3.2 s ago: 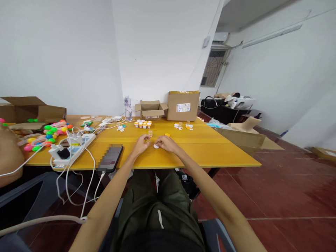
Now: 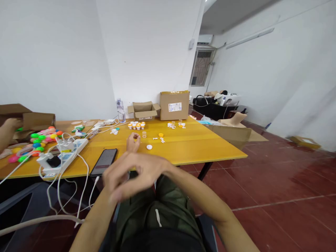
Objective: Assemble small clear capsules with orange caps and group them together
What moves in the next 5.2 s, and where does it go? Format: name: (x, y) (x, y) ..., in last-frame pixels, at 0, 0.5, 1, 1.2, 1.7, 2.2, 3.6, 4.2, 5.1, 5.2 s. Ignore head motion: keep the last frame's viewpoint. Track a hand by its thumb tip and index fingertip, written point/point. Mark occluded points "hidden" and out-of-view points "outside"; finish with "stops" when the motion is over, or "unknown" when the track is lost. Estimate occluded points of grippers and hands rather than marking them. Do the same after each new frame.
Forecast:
left hand: (139, 137)/(140, 138) (131, 136)/(132, 137) (135, 137)/(135, 138) (146, 141)/(145, 140) (150, 149)/(149, 148) (151, 149)/(149, 148) (151, 150)/(148, 148) (151, 149)/(149, 148) (149, 148)/(148, 147) (149, 148)/(148, 146)

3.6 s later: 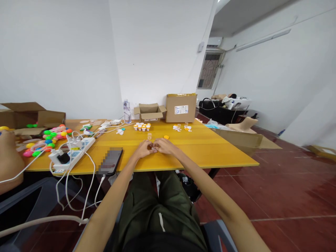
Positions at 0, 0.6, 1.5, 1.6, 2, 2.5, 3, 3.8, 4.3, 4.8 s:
orange cap: (166, 137) (166, 137) (166, 137) (166, 137) (166, 137) (166, 137) (166, 138) (166, 137) (155, 142) (155, 143)
right hand: (155, 148)/(153, 150) (159, 142)/(156, 143) (165, 143)/(163, 143) (166, 143)/(162, 143) (162, 143)/(160, 143) (163, 138)/(160, 139) (168, 140)/(163, 139) (165, 137)/(163, 139) (154, 140)/(155, 143) (154, 142)/(155, 145)

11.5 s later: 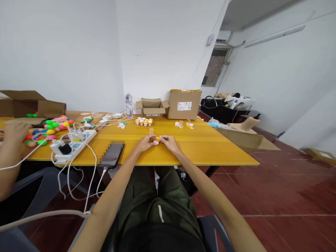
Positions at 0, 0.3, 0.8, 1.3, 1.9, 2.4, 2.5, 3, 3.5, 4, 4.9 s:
right hand: (157, 139)/(158, 143) (157, 138)/(157, 143) (157, 139)/(157, 142) (156, 139)/(156, 143) (156, 141)/(154, 143) (155, 141)/(152, 143) (155, 141)/(152, 143) (155, 142)/(152, 143) (155, 142)/(152, 144) (155, 143)/(153, 143) (164, 135)/(161, 135)

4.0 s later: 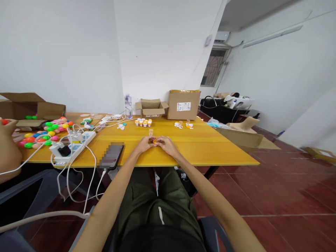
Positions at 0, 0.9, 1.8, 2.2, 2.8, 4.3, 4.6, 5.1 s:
left hand: (157, 145)/(157, 141) (156, 145)/(156, 141) (153, 143)/(153, 140) (151, 142)/(152, 140) (153, 140)/(151, 136) (147, 135)/(148, 136) (147, 134)/(148, 136) (151, 136)/(151, 136)
right hand: (154, 143)/(152, 144) (164, 135)/(160, 136) (168, 138)/(167, 138) (166, 140)/(166, 139) (140, 169)/(140, 153) (108, 211)/(107, 177) (124, 163)/(129, 145) (166, 140)/(165, 138)

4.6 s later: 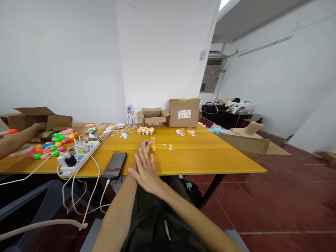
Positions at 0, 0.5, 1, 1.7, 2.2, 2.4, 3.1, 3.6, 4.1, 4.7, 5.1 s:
small white printed insert: (171, 148) (171, 147) (166, 148) (160, 150) (161, 149) (161, 148) (155, 143) (152, 142) (147, 143) (150, 142) (152, 142)
small white stick piece: (164, 145) (164, 145) (164, 145) (164, 145) (164, 145) (164, 145) (164, 145) (164, 145) (162, 145) (157, 141) (155, 142)
left hand: (150, 143)/(151, 144) (154, 144)/(154, 144) (154, 145)/(156, 145) (159, 151)/(163, 152) (161, 151)/(162, 153) (159, 150)/(161, 152) (155, 144)/(157, 143) (153, 143)/(154, 141) (151, 142)/(150, 142) (151, 140)/(151, 139) (153, 141)/(153, 140)
right hand: (128, 172)/(133, 154) (169, 148)/(168, 146) (165, 149)/(163, 152) (160, 152)/(159, 153) (161, 151)/(160, 152) (163, 150)/(162, 150) (165, 151)/(161, 150) (168, 150)/(164, 150) (165, 147)/(161, 148) (157, 140)/(153, 141) (154, 142)/(152, 143)

